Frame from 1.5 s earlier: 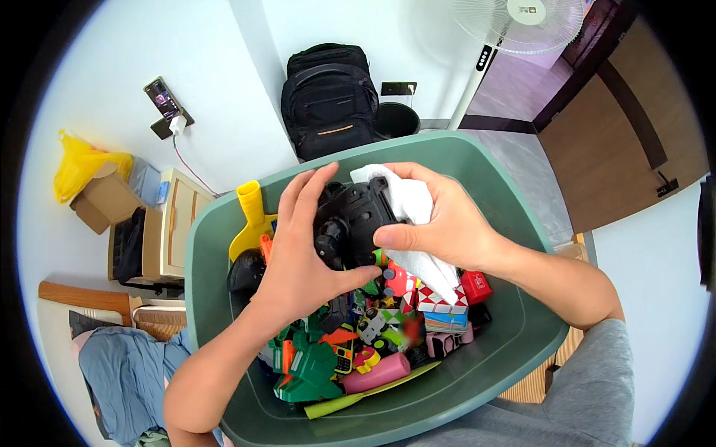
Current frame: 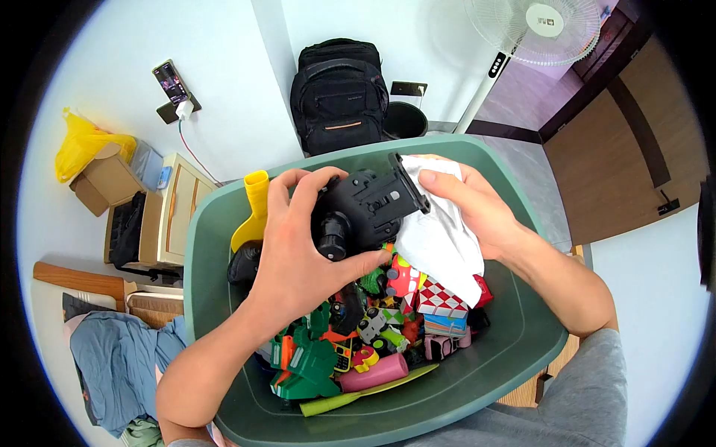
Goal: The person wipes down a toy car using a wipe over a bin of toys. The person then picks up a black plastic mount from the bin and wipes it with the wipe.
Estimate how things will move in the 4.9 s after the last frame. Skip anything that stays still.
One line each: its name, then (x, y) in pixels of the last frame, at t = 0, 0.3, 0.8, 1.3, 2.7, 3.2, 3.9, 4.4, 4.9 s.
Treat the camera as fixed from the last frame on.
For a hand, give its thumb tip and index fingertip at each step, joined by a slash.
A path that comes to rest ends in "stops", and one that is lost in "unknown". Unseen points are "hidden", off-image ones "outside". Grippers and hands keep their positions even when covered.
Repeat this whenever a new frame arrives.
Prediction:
black plastic phone mount: (360, 210) (355, 214) (347, 219) (356, 236) (356, 242) (369, 274) (374, 283) stops
white wipe: (439, 229) (428, 208) (379, 203) (371, 225) (391, 229) (386, 244) (352, 215) (371, 207) (376, 207)
left hand: (367, 253)/(334, 167) (358, 214)/(353, 181) (336, 213)/(370, 195) (383, 271)/(380, 234) (373, 245)/(354, 225) (386, 267)/(381, 241) (393, 285)/(387, 256) (395, 284)/(387, 259) (390, 285)/(377, 264)
right hand: (418, 173)/(396, 170) (418, 168)/(405, 169) (379, 278)/(371, 193) (391, 286)/(360, 216) (379, 272)/(368, 201) (402, 270)/(370, 229) (386, 287)/(360, 224) (394, 235)/(379, 219) (391, 223)/(393, 218)

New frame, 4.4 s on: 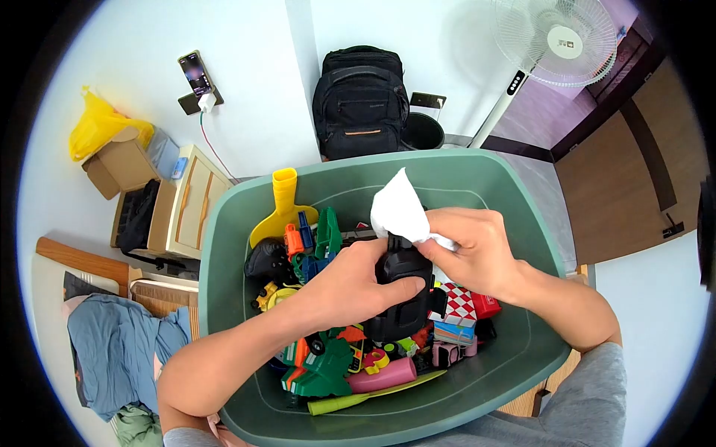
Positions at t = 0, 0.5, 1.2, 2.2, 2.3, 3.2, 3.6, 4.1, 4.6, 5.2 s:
black plastic phone mount: (401, 285) (397, 282) (397, 298) (414, 287) (410, 279) (403, 276) (404, 275) (401, 268) (399, 270) (410, 263)
white wipe: (403, 212) (408, 212) (395, 236) (428, 200) (433, 192) (408, 235) (416, 213) (424, 222) (426, 232) (446, 206)
left hand: (420, 287)/(410, 263) (414, 287)/(401, 268) (414, 309)/(407, 274) (437, 295)/(439, 278) (434, 290)/(427, 261) (431, 296)/(415, 243) (433, 293)/(411, 254) (432, 280)/(410, 255) (431, 297)/(408, 241) (422, 310)/(404, 236)
right hand: (422, 240)/(409, 224) (421, 228)/(421, 224) (411, 268)/(400, 252) (457, 221)/(436, 213) (464, 209)/(447, 199) (414, 247)/(407, 234) (424, 231)/(420, 227) (422, 229)/(414, 213) (425, 235)/(421, 218) (440, 197)/(438, 199)

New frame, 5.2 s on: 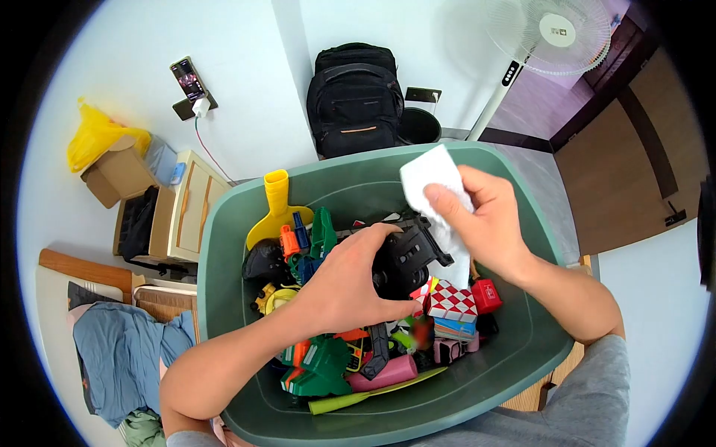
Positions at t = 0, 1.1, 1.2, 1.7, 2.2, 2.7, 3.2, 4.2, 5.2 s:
black plastic phone mount: (403, 260) (400, 263) (399, 259) (395, 259) (383, 249) (377, 243) (380, 257) (376, 240) (375, 248)
white wipe: (436, 201) (423, 197) (429, 193) (430, 192) (452, 189) (410, 222) (406, 240) (417, 227) (409, 246)
left hand: (416, 308)/(396, 233) (409, 304)/(396, 236) (414, 302)/(395, 237) (421, 280)/(412, 245) (383, 232)/(410, 227) (364, 220)/(406, 222) (377, 241)/(403, 223) (350, 210)/(402, 192) (356, 221)/(397, 220)
right hand: (430, 192)/(429, 194) (417, 203)/(410, 211) (423, 193)/(412, 203) (433, 208)/(408, 206) (468, 152)/(438, 167) (415, 238)/(404, 211) (414, 259)/(398, 227) (420, 248)/(410, 224) (410, 276)/(400, 253)

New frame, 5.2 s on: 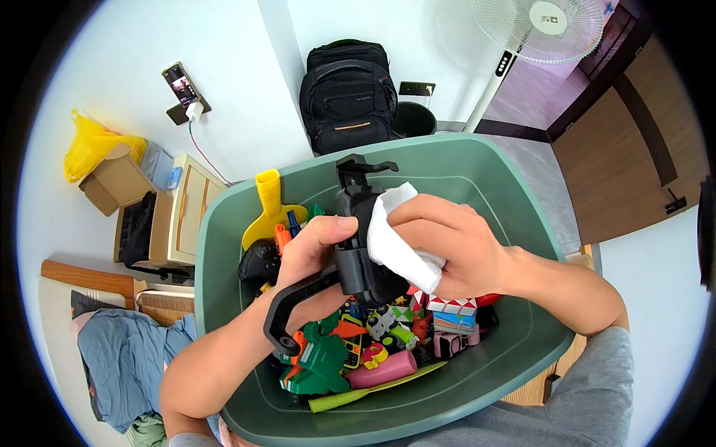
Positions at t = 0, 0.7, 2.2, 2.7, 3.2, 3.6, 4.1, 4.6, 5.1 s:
black plastic phone mount: (364, 244) (360, 241) (348, 230) (329, 218) (324, 218) (322, 216) (344, 224) stops
white wipe: (397, 240) (407, 237) (377, 247) (381, 256) (392, 229) (384, 214) (384, 208) stops
left hand: (343, 217)/(386, 214) (339, 215)/(385, 194) (327, 193)/(374, 202) (301, 174)/(357, 173) (279, 175)/(343, 161) (280, 177)/(341, 159) (326, 202)/(352, 177) (308, 191)/(339, 174) (317, 191)/(347, 176)
right hand: (401, 270)/(387, 247) (406, 243)/(398, 228) (410, 268)/(380, 255) (414, 277)/(376, 272) (424, 251)/(382, 226) (416, 247)/(375, 204) (419, 250)/(386, 198) (416, 248)/(385, 206) (415, 245)/(381, 197)

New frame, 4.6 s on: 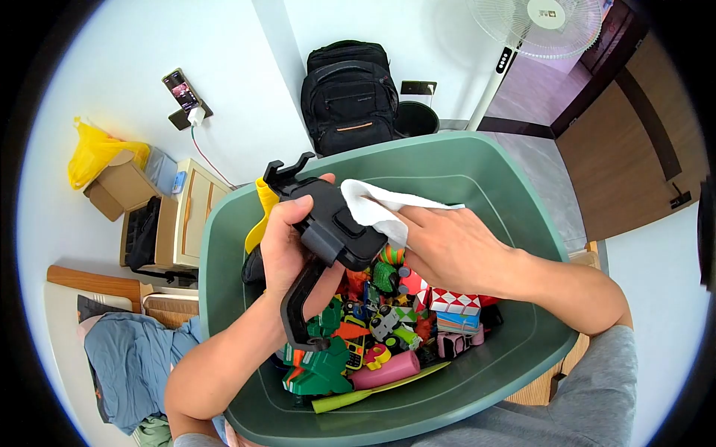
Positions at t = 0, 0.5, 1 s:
left hand: (305, 195)/(336, 177) (313, 195)/(344, 179) (312, 198)/(350, 184)

